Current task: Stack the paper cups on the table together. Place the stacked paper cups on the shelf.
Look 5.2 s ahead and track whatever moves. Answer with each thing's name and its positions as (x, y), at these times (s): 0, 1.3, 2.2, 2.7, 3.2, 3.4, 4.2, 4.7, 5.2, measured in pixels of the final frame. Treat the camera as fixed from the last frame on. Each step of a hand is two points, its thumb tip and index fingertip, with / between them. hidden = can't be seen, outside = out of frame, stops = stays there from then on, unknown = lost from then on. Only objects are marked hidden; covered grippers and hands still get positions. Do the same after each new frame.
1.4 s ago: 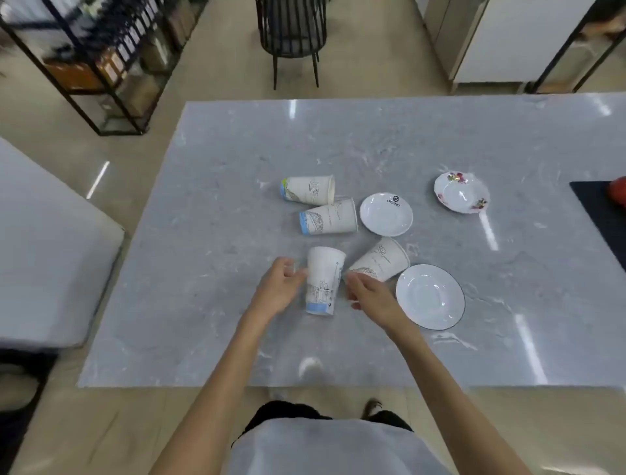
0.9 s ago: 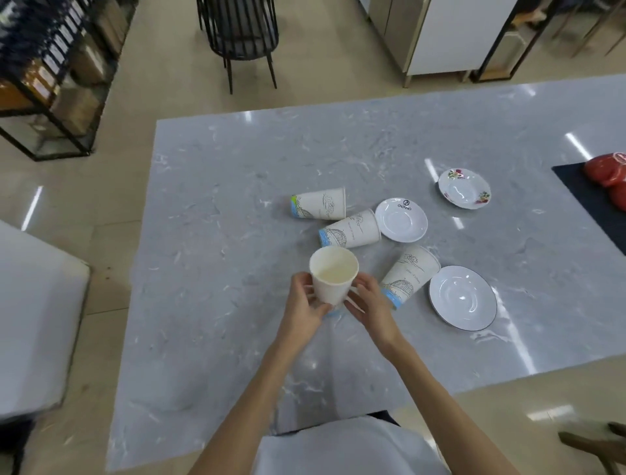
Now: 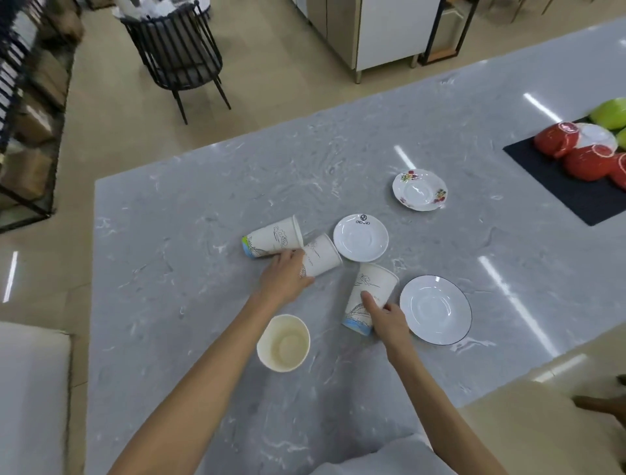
white paper cup with blue base: (285, 344) (285, 344) (285, 344) (285, 344) (273, 364) (267, 376) (271, 370) (283, 349) (266, 455)
white paper cup with blue base: (317, 257) (289, 337) (268, 360) (268, 360) hidden hidden hidden hidden hidden
white paper cup with blue base: (370, 298) (374, 304) (303, 331) (311, 345) (273, 339) (266, 365) hidden hidden hidden
white paper cup with blue and green base: (273, 238) (273, 238) (278, 239) (287, 230) (202, 320) (256, 329) (276, 337) (285, 330) (239, 436)
left hand: (312, 277)/(300, 254) (302, 370)/(268, 331) (272, 251)/(262, 219) (292, 248)/(275, 217) (220, 361)/(172, 310) (269, 374)/(219, 330) (297, 366)/(260, 331) (304, 368)/(271, 335) (298, 453)/(248, 449)
right hand: (362, 293)/(367, 307) (370, 306)/(366, 302) (296, 368)/(304, 312) (307, 378)/(311, 324) (277, 368)/(279, 316) (273, 375)/(271, 332) (268, 359)/(270, 311) (373, 369)/(363, 377) (357, 384)/(347, 388)

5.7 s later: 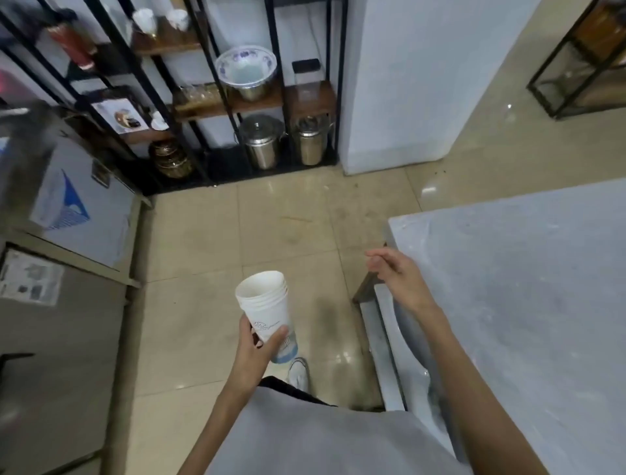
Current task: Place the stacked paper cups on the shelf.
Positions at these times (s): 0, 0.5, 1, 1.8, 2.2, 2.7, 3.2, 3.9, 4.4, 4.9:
white paper cup with blue base: (270, 320) (212, 173) (174, 110) outside outside outside outside outside outside hidden
white paper cup with blue and green base: (261, 288) (188, 117) (142, 48) outside outside outside outside outside outside hidden
left hand: (285, 328)/(266, 305) (219, 168)/(213, 168) (184, 108)/(176, 112) outside outside outside outside outside outside (174, 152)/(175, 148)
right hand: (372, 259)/(366, 258) (317, 228)/(313, 220) (254, 72)/(249, 71) outside outside outside outside outside outside (201, 83)/(195, 85)

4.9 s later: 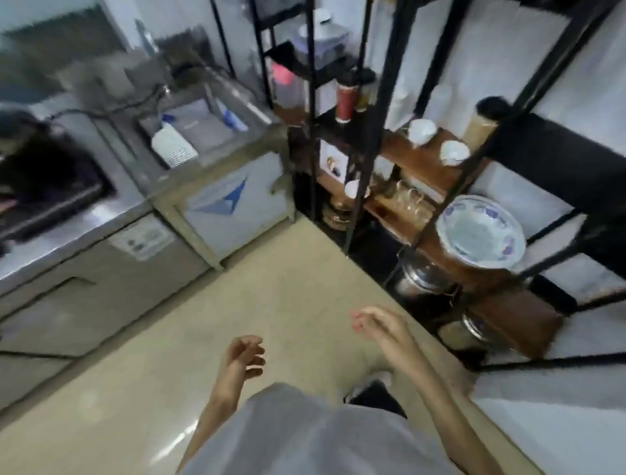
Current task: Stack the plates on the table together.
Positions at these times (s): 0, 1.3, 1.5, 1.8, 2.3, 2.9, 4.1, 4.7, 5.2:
left hand: (257, 350)/(263, 346) outside unknown
right hand: (358, 319)/(348, 319) outside outside unknown

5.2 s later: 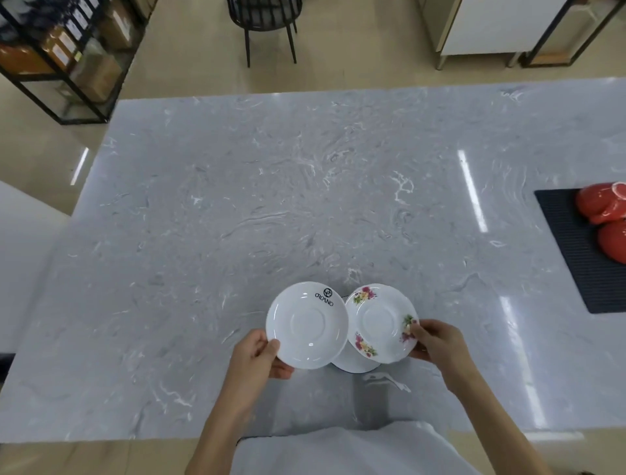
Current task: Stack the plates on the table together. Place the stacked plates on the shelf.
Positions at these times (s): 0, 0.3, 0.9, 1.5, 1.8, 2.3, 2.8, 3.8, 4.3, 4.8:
white plate with dark rim: (354, 358) (354, 358) (354, 358) (354, 358) (354, 358) (355, 339) (357, 341) outside outside outside
white saucer with black logo: (307, 325) (304, 326) (338, 340) (354, 336) (357, 334) (355, 334) (356, 335) outside outside outside
white saucer with floral pattern: (381, 323) (368, 338) (380, 336) (388, 339) hidden hidden hidden hidden hidden hidden
left hand: (273, 343)/(279, 347) (269, 341)/(275, 345) (301, 349)/(303, 352) (321, 344)/(324, 347) (325, 342)/(322, 338) (325, 337)/(321, 333) (332, 325)/(321, 331) outside/(288, 474) outside outside
right hand: (412, 329)/(408, 330) (395, 342)/(391, 345) (385, 337)/(393, 354) (390, 337)/(397, 356) (399, 344)/(397, 356) (386, 336)/(382, 321) (403, 320)/(393, 323) (326, 433)/(311, 435) outside outside

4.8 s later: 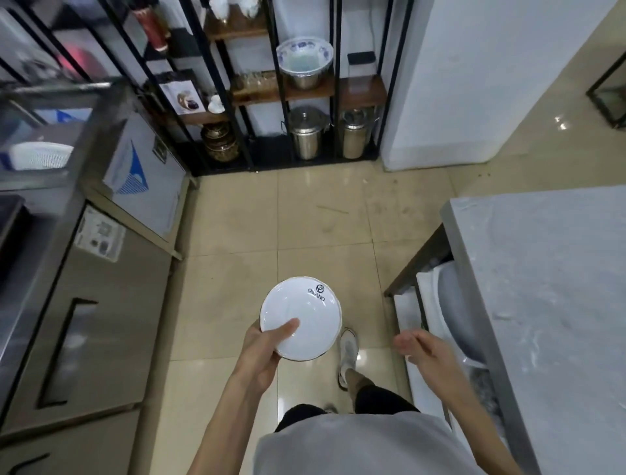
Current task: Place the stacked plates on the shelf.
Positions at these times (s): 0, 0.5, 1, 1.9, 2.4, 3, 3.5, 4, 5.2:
white plate with dark rim: (301, 320) (284, 217) hidden hidden hidden hidden hidden hidden hidden
white saucer with black logo: (300, 318) (283, 213) (268, 67) outside outside outside outside outside outside
left hand: (300, 325)/(293, 310) (284, 214)/(280, 219) (266, 66)/(266, 71) outside outside outside outside outside outside
right hand: (402, 337)/(393, 344) (353, 140)/(347, 148) (337, 74)/(329, 76) outside outside outside stops

